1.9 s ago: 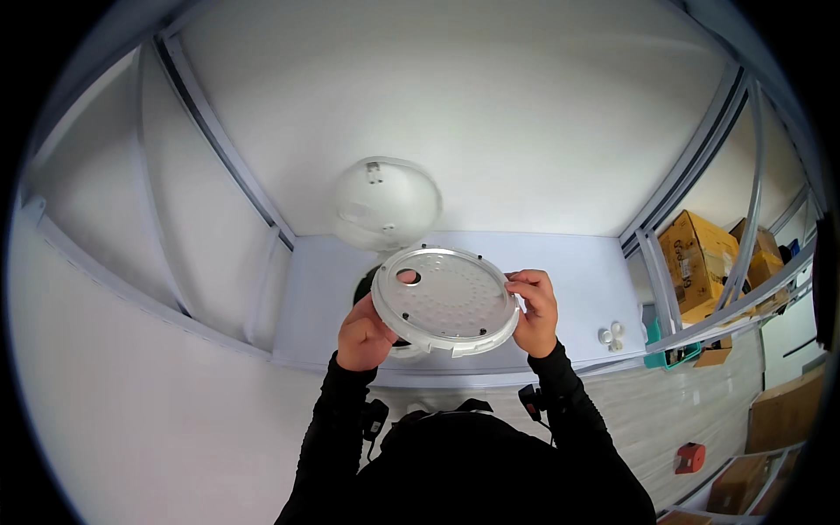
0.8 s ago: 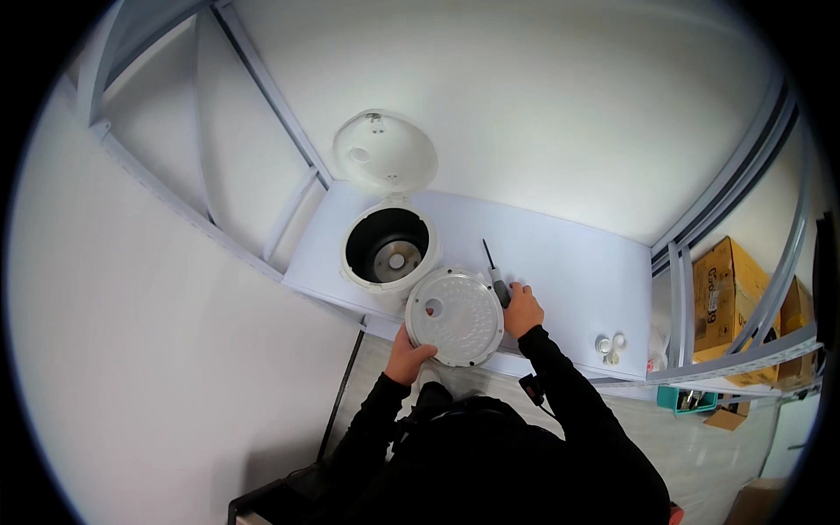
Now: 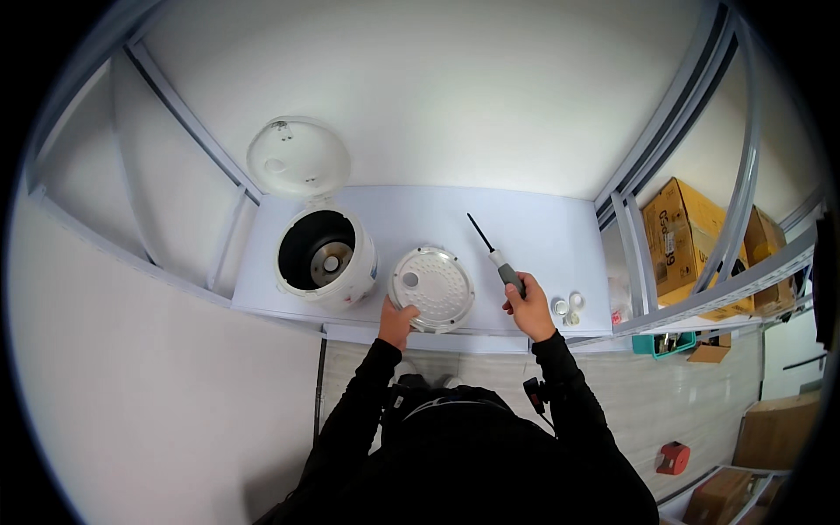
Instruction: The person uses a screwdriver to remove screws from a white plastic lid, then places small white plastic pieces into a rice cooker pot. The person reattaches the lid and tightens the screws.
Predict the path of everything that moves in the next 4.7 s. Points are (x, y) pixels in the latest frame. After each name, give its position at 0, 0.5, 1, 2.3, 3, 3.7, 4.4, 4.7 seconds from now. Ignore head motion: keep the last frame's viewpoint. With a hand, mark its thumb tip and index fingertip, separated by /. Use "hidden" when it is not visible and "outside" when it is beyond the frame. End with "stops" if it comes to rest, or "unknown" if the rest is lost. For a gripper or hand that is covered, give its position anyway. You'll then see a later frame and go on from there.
gray-handled screwdriver: (503, 265) (495, 270) (494, 299) (470, 307) (460, 306) (444, 304) stops
left hand: (415, 309)/(409, 290) (409, 311)/(390, 294) (443, 321)/(443, 316) stops
right hand: (506, 284)/(508, 276) (502, 288)/(506, 278) (500, 304)/(511, 289) (460, 312)/(475, 297) (450, 308)/(444, 284) (437, 308)/(428, 281) (443, 306)/(438, 282) (445, 304)/(441, 278)

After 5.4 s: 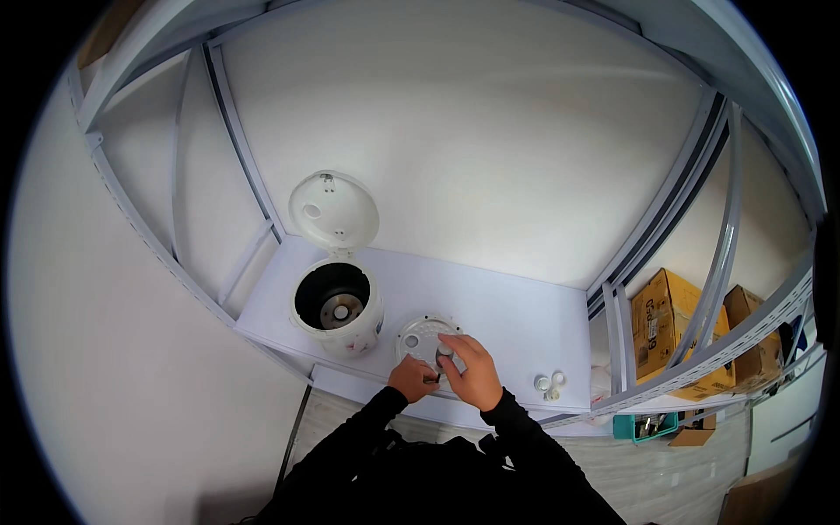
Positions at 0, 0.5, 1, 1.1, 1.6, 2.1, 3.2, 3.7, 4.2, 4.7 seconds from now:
gray-handled screwdriver: (442, 357) (441, 355) (467, 338) (475, 336) (484, 334) (487, 339) (484, 344) (483, 344) (476, 338) (477, 335)
left hand: (436, 386)/(432, 381) (436, 384)/(430, 381) (439, 374)/(435, 372) (439, 373)/(435, 371) (430, 375)/(429, 376) (431, 378)/(430, 379) (451, 377)/(460, 361) (451, 377)/(460, 362) (451, 377)/(458, 364) (459, 366)/(461, 358)
right hand: (441, 363)/(439, 340) (440, 357)/(442, 329) (466, 336)/(482, 311) (473, 333)/(490, 310) (482, 334)/(499, 313) (481, 341)/(497, 320) (481, 344)/(497, 325) (477, 343)/(496, 327) (479, 338)/(482, 312) (475, 334)/(480, 313)

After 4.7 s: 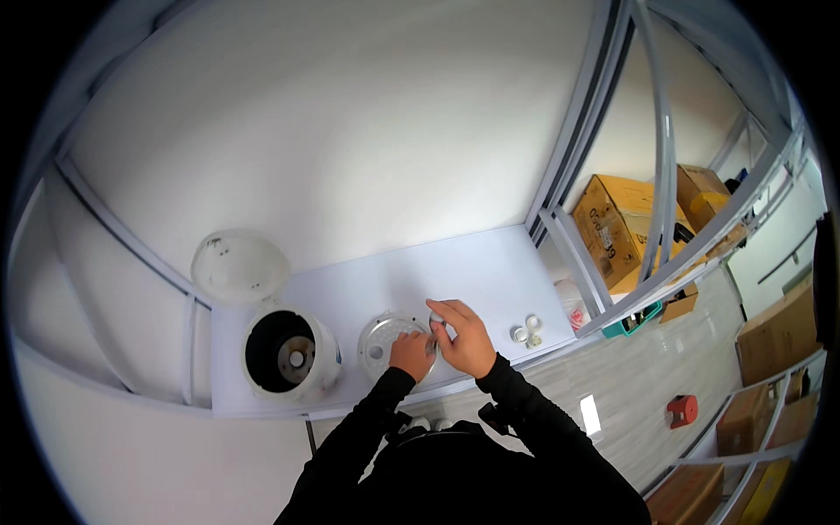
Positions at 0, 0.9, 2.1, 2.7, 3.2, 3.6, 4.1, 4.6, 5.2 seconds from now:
gray-handled screwdriver: (436, 327) (433, 328) (437, 322) (434, 327) (438, 324) (441, 316) (454, 315) (466, 315) (449, 314)
right hand: (433, 326)/(429, 304) (435, 322)/(433, 302) (432, 326)/(435, 298) (433, 330)/(430, 302) (431, 326)/(433, 295) (437, 324)/(441, 289) (454, 317)/(458, 289) (470, 317)/(477, 291) (454, 318)/(461, 292)

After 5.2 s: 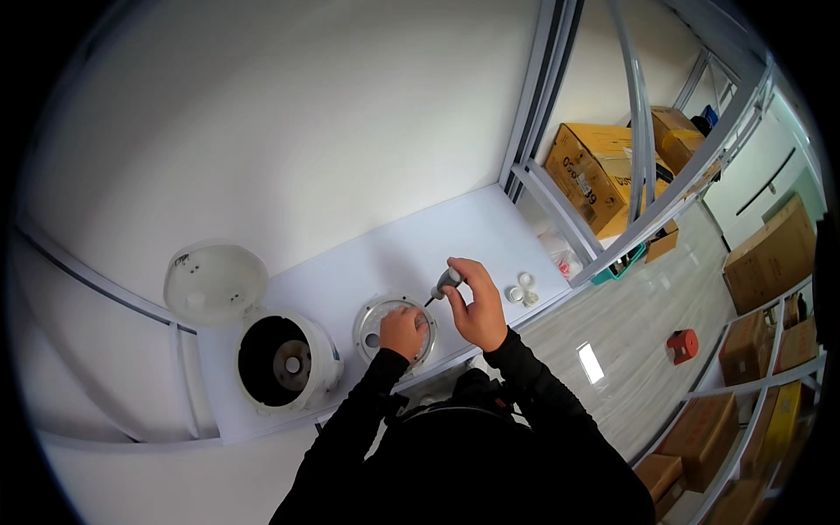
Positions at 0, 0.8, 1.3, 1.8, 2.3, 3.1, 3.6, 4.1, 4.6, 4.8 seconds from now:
gray-handled screwdriver: (442, 286) (415, 280) (413, 280) (410, 281) (409, 280) (403, 285) (396, 280) (391, 274) stops
left hand: (424, 324)/(418, 313) (413, 323)/(402, 301) stops
right hand: (448, 289)/(451, 261) (418, 282)/(419, 258) (415, 283)/(416, 260) (408, 285)/(414, 260) (408, 282)/(413, 259) (405, 288)/(395, 264) (399, 278)/(390, 257) (389, 279)/(378, 261) (390, 275)/(376, 257) (393, 275)/(378, 254)

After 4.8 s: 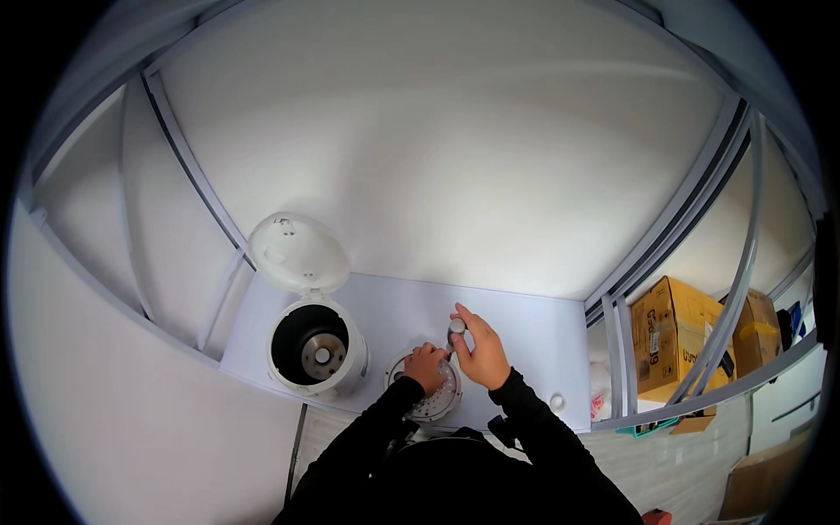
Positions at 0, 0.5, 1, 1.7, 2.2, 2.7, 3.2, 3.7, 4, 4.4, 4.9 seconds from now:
gray-handled screwdriver: (454, 335) (452, 336) (453, 333) (472, 311) (466, 312) (461, 316) (428, 329) (420, 332) (421, 331) (421, 330) (411, 329)
left hand: (443, 378)/(445, 357) (445, 366)/(445, 357) (448, 365)/(445, 357) (441, 357)/(438, 355) (442, 367)/(440, 365) (441, 368)/(438, 360) (414, 369)/(409, 355) stops
right hand: (453, 338)/(451, 314) (453, 336)/(453, 307) (457, 333)/(454, 301) (475, 306)/(482, 279) (469, 308)/(475, 281) (462, 315)/(469, 288) (430, 332)/(434, 309) (423, 334)/(425, 312) (422, 334)/(426, 312) (416, 336)/(425, 315) (411, 331)/(405, 306)

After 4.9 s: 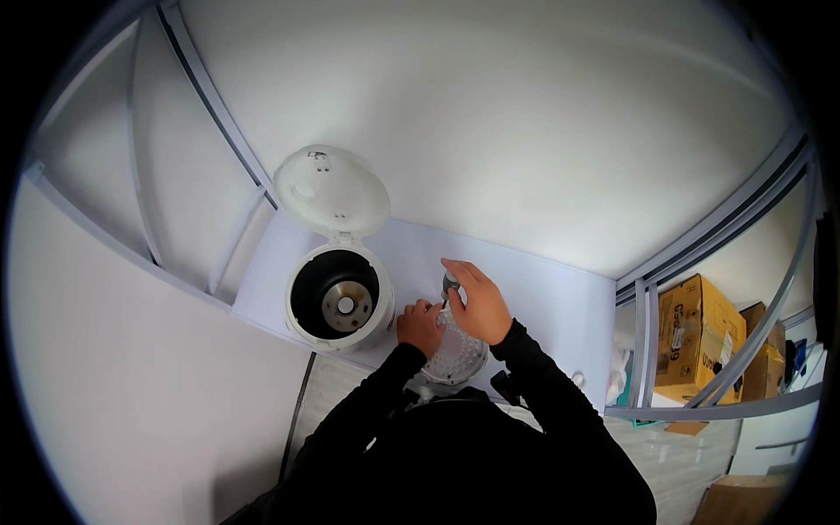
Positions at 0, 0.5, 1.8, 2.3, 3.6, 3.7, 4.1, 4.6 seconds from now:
left hand: (442, 327)/(440, 307) (443, 324)/(443, 305) (446, 324)/(445, 305) (443, 315)/(443, 304) (444, 305)/(442, 302) stops

